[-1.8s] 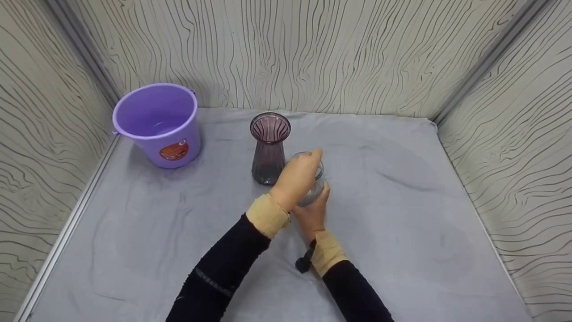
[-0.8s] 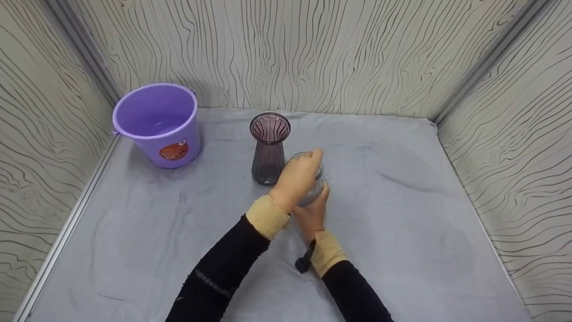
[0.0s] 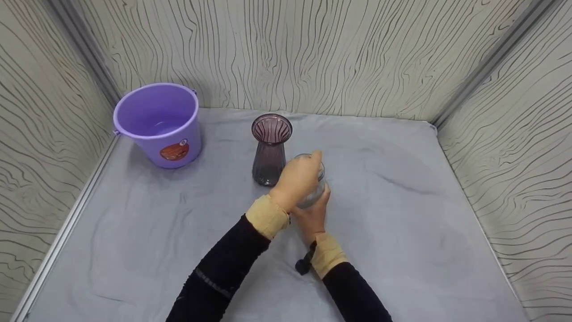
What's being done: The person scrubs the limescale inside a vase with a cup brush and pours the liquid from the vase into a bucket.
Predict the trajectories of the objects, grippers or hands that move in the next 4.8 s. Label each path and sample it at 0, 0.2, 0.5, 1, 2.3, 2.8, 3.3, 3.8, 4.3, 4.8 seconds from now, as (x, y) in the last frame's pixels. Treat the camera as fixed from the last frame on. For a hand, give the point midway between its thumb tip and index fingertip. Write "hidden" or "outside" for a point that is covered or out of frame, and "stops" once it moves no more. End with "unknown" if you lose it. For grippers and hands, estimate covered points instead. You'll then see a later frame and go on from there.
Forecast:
pink-handled cup brush with white sponge head: hidden hidden hidden (321, 161) (298, 163) (297, 160) (296, 160) (288, 155) (270, 151) (263, 152)
clear blue-gray ribbed glass vase: (312, 191) (311, 192) (313, 192) (313, 191) (304, 184) stops
left hand: (323, 171) (322, 173) (326, 171) (330, 169) (304, 145) (295, 144) (292, 148) (275, 143) (243, 140) (229, 146)

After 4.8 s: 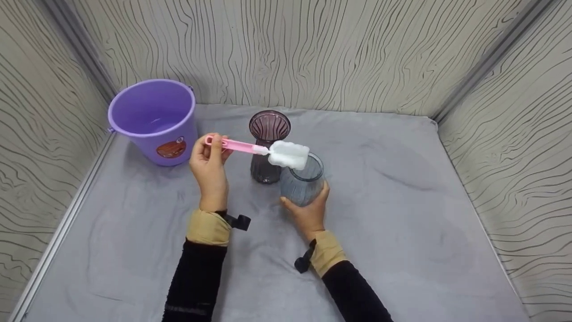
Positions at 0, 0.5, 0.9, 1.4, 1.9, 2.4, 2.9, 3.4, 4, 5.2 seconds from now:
pink-handled cup brush with white sponge head: (260, 150) (257, 152) (250, 152) (231, 153) (209, 153) (206, 157) (214, 164) (216, 167) (218, 172) (218, 174)
left hand: (226, 144) (224, 153) (217, 157) (199, 162) (180, 173) (181, 180) (194, 187) (200, 187) (204, 195) (204, 201)

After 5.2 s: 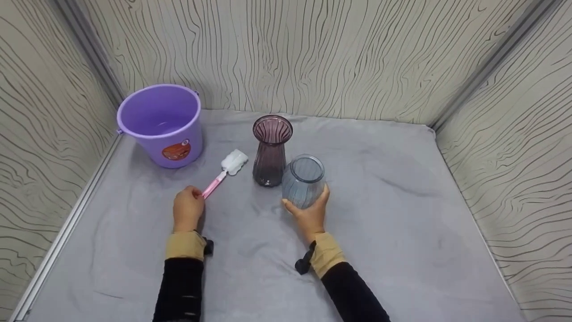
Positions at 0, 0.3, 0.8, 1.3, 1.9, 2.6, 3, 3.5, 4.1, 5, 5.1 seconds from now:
clear blue-gray ribbed glass vase: (304, 182) (304, 182) (304, 182) (304, 182) (305, 181) (305, 181) (297, 183) (278, 183) (256, 177) (241, 168) (240, 167)
left hand: (207, 203) (216, 200) (241, 193) (281, 181) (311, 185) (311, 185) (301, 187) (282, 184) (250, 170) (232, 163) (233, 164)
right hand: (311, 197) (311, 197) (311, 198) (311, 199) (315, 197) (315, 199) (307, 203) (292, 208) (283, 207) (273, 199) (272, 197)

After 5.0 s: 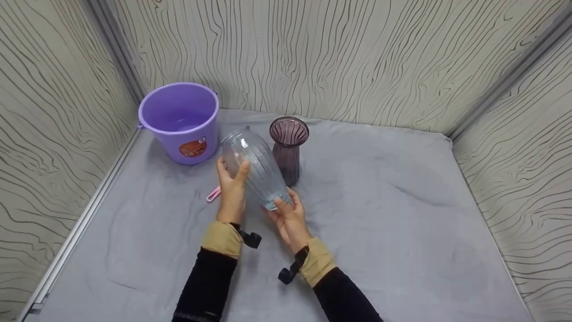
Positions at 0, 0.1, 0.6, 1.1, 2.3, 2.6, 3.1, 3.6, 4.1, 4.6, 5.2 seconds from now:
clear blue-gray ribbed glass vase: (256, 167) (255, 167) (246, 160) (234, 146) (220, 129) (217, 128) (216, 125) (214, 123) (213, 121) (210, 120) (204, 117)
left hand: (247, 162) (248, 163) (242, 161) (229, 155) (213, 135) (211, 133) (213, 134) (211, 133) (211, 132) (206, 132) (199, 130)
right hand: (285, 200) (285, 198) (280, 190) (272, 178) (258, 156) (256, 152) (255, 146) (254, 140) (251, 135) (245, 129) (235, 124)

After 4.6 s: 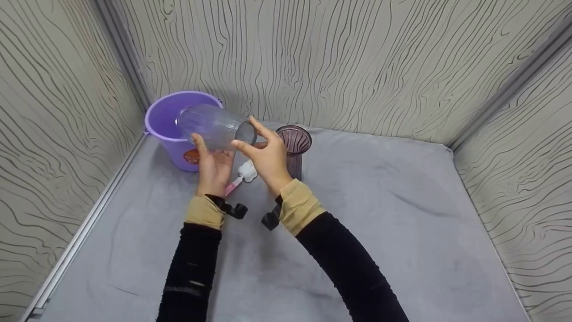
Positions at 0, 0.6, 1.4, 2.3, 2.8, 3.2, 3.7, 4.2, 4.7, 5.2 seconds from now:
clear blue-gray ribbed glass vase: (214, 127) (209, 124) (206, 125) (209, 133) (213, 139) (221, 147) (230, 157) (247, 163) (264, 171) (285, 178)
left hand: (210, 139) (204, 137) (201, 137) (208, 142) (212, 151) (216, 157) (226, 166) (245, 175) (262, 182) (282, 189)
right hand: (249, 137) (239, 132) (236, 134) (250, 153) (256, 166) (262, 178) (261, 185) (269, 191) (278, 196) (291, 201)

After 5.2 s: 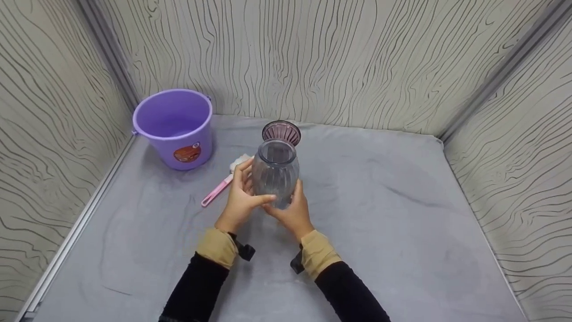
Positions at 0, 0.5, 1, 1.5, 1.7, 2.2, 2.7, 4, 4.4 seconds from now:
clear blue-gray ribbed glass vase: (275, 174) (293, 180) (307, 178) (317, 172) (321, 169) (327, 168) (329, 168) (328, 158) (328, 157)
left hand: (272, 184) (291, 190) (304, 189) (314, 182) (317, 180) (322, 177) (325, 176) (325, 168) (324, 170)
right hand: (282, 196) (294, 200) (311, 196) (325, 188) (329, 185) (334, 183) stops

